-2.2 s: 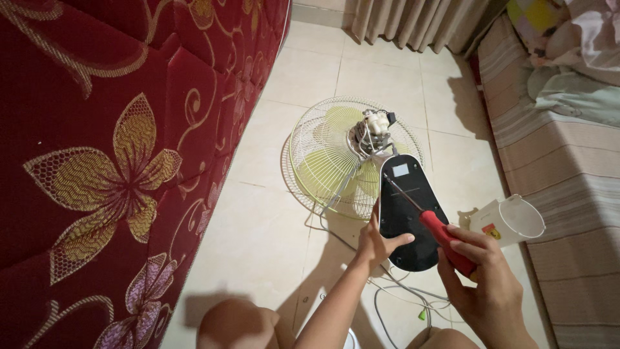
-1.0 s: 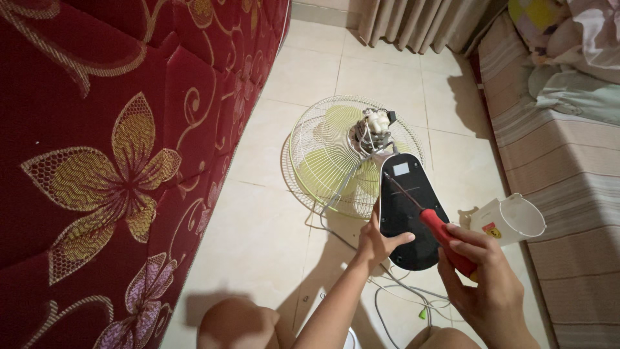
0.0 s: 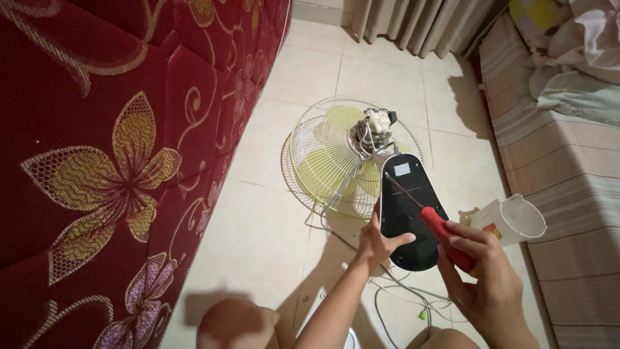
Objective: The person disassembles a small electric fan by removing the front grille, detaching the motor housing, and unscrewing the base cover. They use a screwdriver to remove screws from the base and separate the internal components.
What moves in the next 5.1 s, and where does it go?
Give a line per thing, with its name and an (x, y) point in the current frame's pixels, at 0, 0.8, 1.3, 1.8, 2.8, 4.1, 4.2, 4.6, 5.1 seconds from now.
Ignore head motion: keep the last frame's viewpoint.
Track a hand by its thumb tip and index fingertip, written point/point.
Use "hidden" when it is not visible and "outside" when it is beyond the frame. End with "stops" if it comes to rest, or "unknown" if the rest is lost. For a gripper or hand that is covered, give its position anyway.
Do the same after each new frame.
red-handled screwdriver: (432, 220) (431, 206) (440, 217) (440, 215) (433, 210) stops
right hand: (438, 250)/(456, 236) (439, 240)/(441, 219) (458, 256)/(473, 221) (452, 248)/(471, 221) (441, 243)/(458, 216) (438, 254)/(451, 231) (437, 254)/(450, 231) stops

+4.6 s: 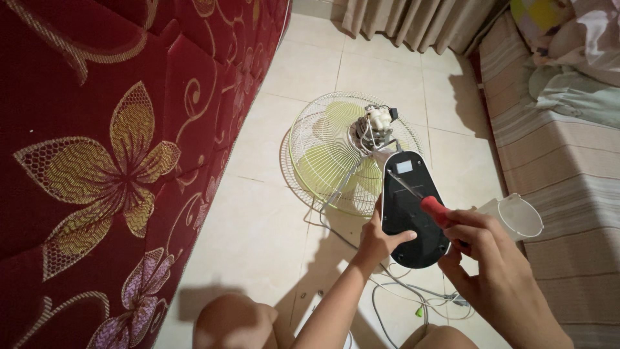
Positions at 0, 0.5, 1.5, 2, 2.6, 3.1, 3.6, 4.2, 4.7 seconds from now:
red-handled screwdriver: (434, 207) (436, 209) (433, 207) (436, 200) (428, 195) (424, 189) (431, 191) (427, 196) (426, 194)
right hand: (439, 254)/(453, 231) (444, 256)/(453, 234) (441, 252)/(449, 231) (442, 220)/(461, 203) (441, 215)/(455, 201) (431, 203)/(452, 179) (450, 210)/(476, 182) (443, 218)/(449, 194) (438, 214)/(446, 195)

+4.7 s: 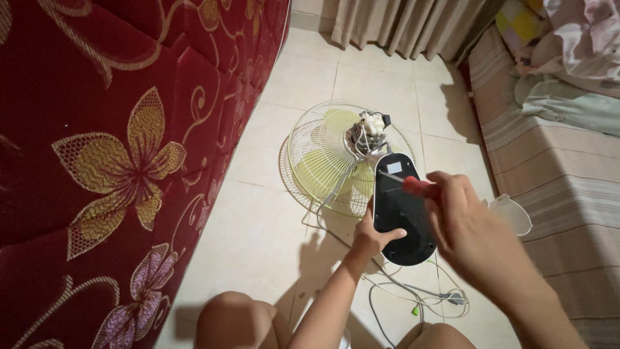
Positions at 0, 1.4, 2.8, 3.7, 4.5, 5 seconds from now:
red-handled screwdriver: (415, 186) (437, 196) (412, 193) (414, 188) (399, 194) (399, 192)
right hand: (425, 203)/(432, 187) (450, 210)/(465, 184) (431, 207)/(443, 184) (423, 199)/(451, 181) (417, 224)/(418, 190) (413, 212)/(423, 178)

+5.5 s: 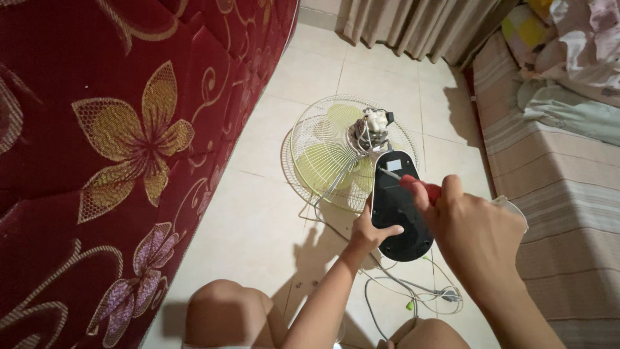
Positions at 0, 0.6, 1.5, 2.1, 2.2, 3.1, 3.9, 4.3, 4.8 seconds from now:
red-handled screwdriver: (409, 182) (398, 186) (410, 184) (403, 187) (403, 186) (403, 188) (401, 185) (403, 191) (451, 316)
right hand: (418, 193)/(447, 210) (406, 217)/(417, 195) (418, 186)/(450, 203) (417, 216)/(413, 190) (414, 215)/(410, 185) (404, 205)/(429, 208) (407, 192)/(426, 204) (408, 199)/(427, 198) (493, 316)/(485, 314)

